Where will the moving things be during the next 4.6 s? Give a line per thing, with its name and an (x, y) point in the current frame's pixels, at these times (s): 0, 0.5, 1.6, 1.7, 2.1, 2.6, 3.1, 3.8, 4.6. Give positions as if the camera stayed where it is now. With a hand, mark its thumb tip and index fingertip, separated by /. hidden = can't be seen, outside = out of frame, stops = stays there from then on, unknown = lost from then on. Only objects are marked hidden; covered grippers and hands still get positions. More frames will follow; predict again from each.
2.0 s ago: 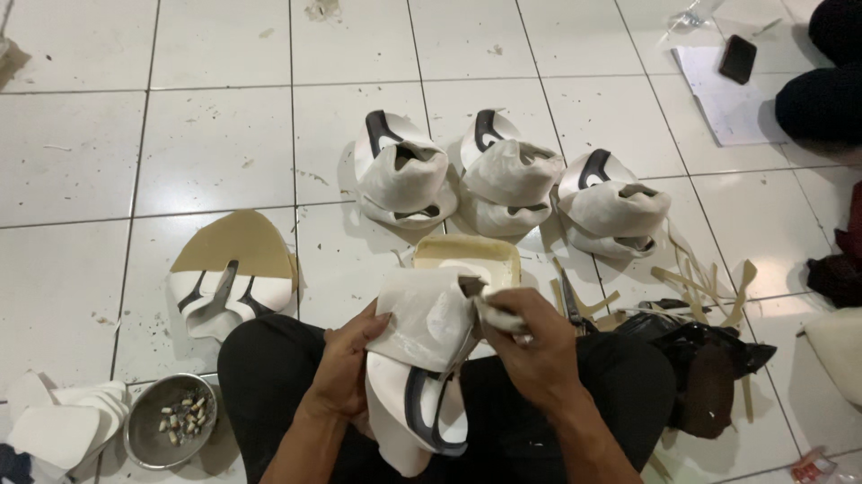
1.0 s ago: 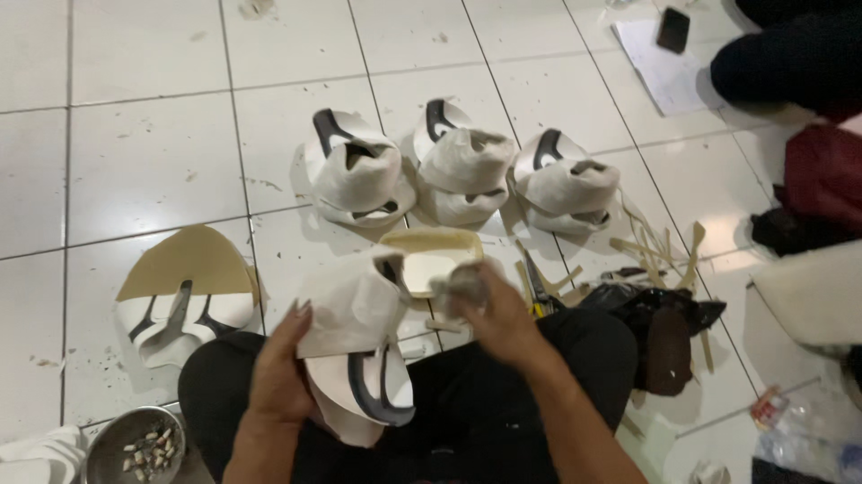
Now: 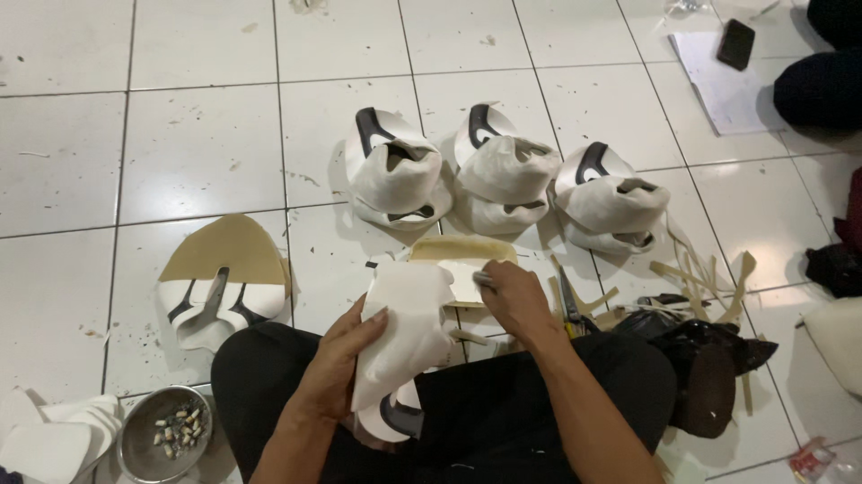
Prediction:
white and black shoe upper: (400, 344) (400, 346) (420, 342) (419, 347) (409, 344) (420, 343) (355, 288) (397, 310) (416, 316)
folded gray glue applicator pad: (483, 280) (491, 297) (461, 319) (494, 287) (478, 355) (431, 371) (489, 273) (505, 273) (473, 362)
left hand: (385, 321)/(398, 297) (384, 324)/(397, 306) (399, 318)/(406, 296) (388, 316)/(398, 299) (375, 308)/(390, 300) (395, 324)/(396, 311) (332, 315)/(352, 283) (382, 307)/(398, 300) (401, 321)/(406, 302)
right hand: (484, 291)/(495, 295) (493, 314)/(496, 309) (473, 344)/(453, 316) (485, 318)/(483, 293) (476, 373)/(482, 349) (459, 378)/(436, 359) (488, 285)/(495, 281) (497, 283)/(500, 274) (474, 379)/(479, 345)

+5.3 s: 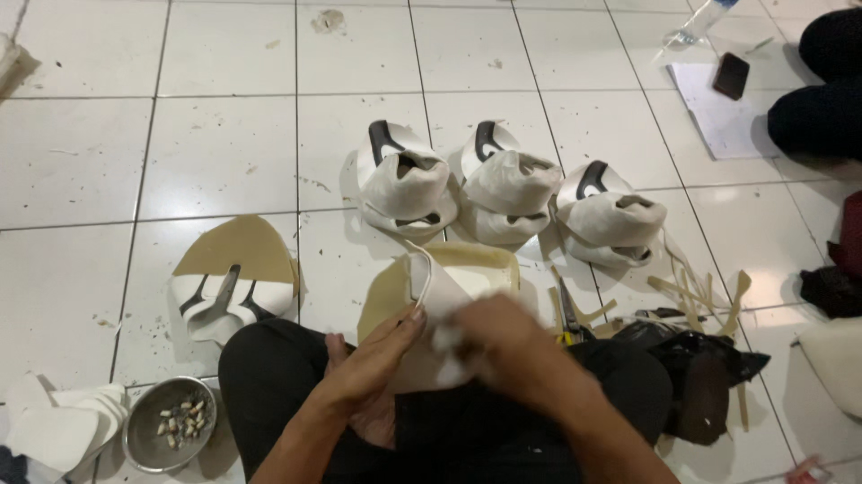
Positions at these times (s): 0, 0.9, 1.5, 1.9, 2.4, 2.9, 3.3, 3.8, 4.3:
white and black shoe upper: (426, 320) (391, 336) (375, 306) (385, 300) (398, 300) (413, 294) (397, 310) (402, 312) (410, 311)
folded gray glue applicator pad: (451, 347) (477, 280) (495, 283) (484, 312) (439, 366) (415, 369) (488, 277) (493, 271) (470, 301)
left hand: (419, 325)/(422, 317) (358, 311)/(376, 318) (366, 357)/(368, 319) (381, 330)/(386, 314) (393, 332)/(398, 328) (385, 322)/(415, 320) (387, 362)/(391, 339) (389, 367)/(393, 349) (392, 376)/(394, 353)
right hand: (468, 365)/(447, 346) (484, 291)/(488, 295) (491, 294)/(497, 294) (481, 328)/(489, 308) (455, 378)/(440, 360) (446, 383)/(427, 352) (489, 287)/(489, 285) (495, 284)/(497, 287) (466, 331)/(467, 311)

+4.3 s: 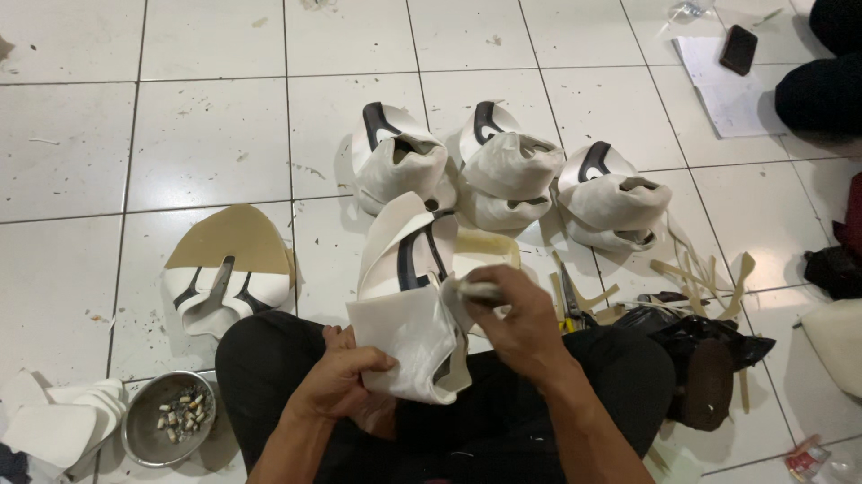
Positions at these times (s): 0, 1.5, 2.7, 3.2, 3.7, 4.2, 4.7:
white and black shoe upper: (408, 304) (416, 282) (408, 289) (398, 289) (335, 241) (308, 202) (302, 187)
folded gray glue applicator pad: (470, 294) (457, 268) (448, 324) (440, 313) (525, 290) (508, 275) (508, 274)
left hand: (391, 371)/(393, 347) (418, 367)/(427, 319) (382, 330)/(393, 320) (379, 345)/(383, 329) (293, 252)/(309, 236) (267, 209)/(280, 196) (259, 265)/(240, 256)
right hand: (466, 325)/(467, 305) (445, 301)/(446, 289) (450, 348)/(442, 325) (440, 329)/(441, 304) (516, 297)/(517, 287) (506, 284)/(508, 279) (505, 283)/(509, 276)

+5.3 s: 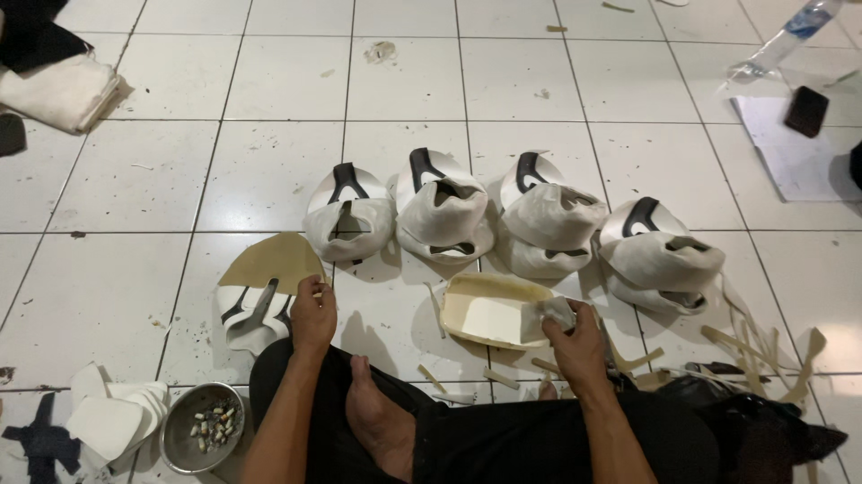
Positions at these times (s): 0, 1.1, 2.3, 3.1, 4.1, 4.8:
folded gray glue applicator pad: (550, 316) (515, 359) (507, 350) (510, 356) (522, 352) (525, 353)
white and black shoe upper with tan toe: (269, 290) (269, 290) (269, 290) (269, 290) (244, 272) (370, 440)
left hand: (326, 295)/(318, 283) (476, 371)/(458, 345) (498, 368)/(499, 362) (497, 380)/(484, 366) (213, 306)/(197, 290) (371, 394)/(371, 373)
right hand: (550, 323)/(568, 309) (520, 370)/(532, 356) (507, 369)/(516, 371) (512, 370)/(513, 352) (516, 365)/(525, 355) (516, 365)/(531, 357)

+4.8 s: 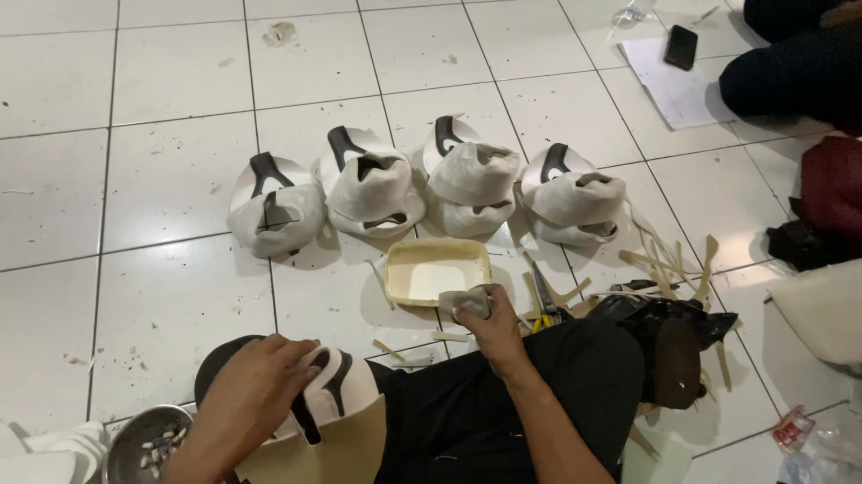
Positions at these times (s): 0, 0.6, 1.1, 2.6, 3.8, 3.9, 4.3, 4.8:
folded gray glue applicator pad: (465, 304) (458, 264) (452, 263) (412, 332) (416, 340) (404, 345) (408, 354) (425, 275)
white and black shoe upper with tan toe: (323, 414) (305, 410) (306, 405) (373, 368) (372, 372) (376, 370) (371, 365) (334, 381)
left hand: (314, 369)/(314, 351) (259, 422)/(222, 400) (251, 431)/(242, 400) (359, 374)/(358, 345) (360, 380)/(370, 357) (362, 379)/(371, 357) (352, 377)/(357, 341) (301, 397)/(314, 369)
right hand: (458, 316)/(471, 306) (458, 278)/(464, 271) (455, 279)/(461, 274) (407, 349)/(411, 328) (412, 364)/(409, 346) (407, 365)/(403, 346) (405, 368)/(403, 345) (439, 281)/(431, 273)

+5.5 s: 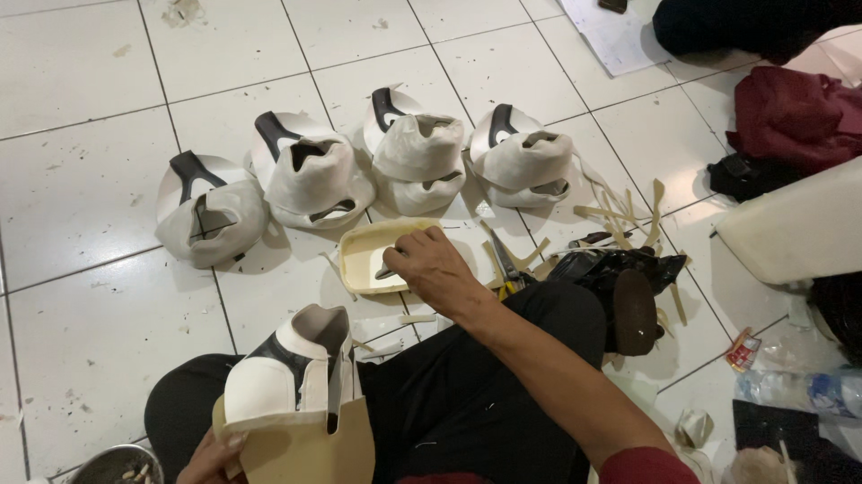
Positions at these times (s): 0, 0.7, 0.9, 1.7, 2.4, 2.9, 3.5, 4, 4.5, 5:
folded gray glue applicator pad: (385, 270) (400, 259) (401, 261) (367, 341) (349, 362) (328, 405) (380, 260) (389, 265) (394, 262) (408, 248)
white and black shoe upper with tan toe: (299, 406) (289, 417) (295, 421) (316, 390) (315, 395) (317, 392) (309, 407) (307, 421) (308, 420) (309, 405)
left hand: (243, 439)/(248, 418) (246, 441)/(255, 426) (244, 448)/(255, 423) (294, 377)/(300, 385) (298, 372)/(298, 355) (299, 364)/(321, 354) (270, 395)/(298, 380) (247, 419)/(272, 369) (271, 398)/(282, 364) (280, 357)/(299, 355)
right hand: (412, 265)/(400, 271) (420, 268)/(417, 269) (418, 273)/(416, 270) (374, 358)/(369, 332) (361, 385)/(346, 364) (353, 390)/(320, 386) (382, 275)/(375, 262) (409, 275)/(403, 274) (412, 274)/(410, 272) (402, 267)/(403, 253)

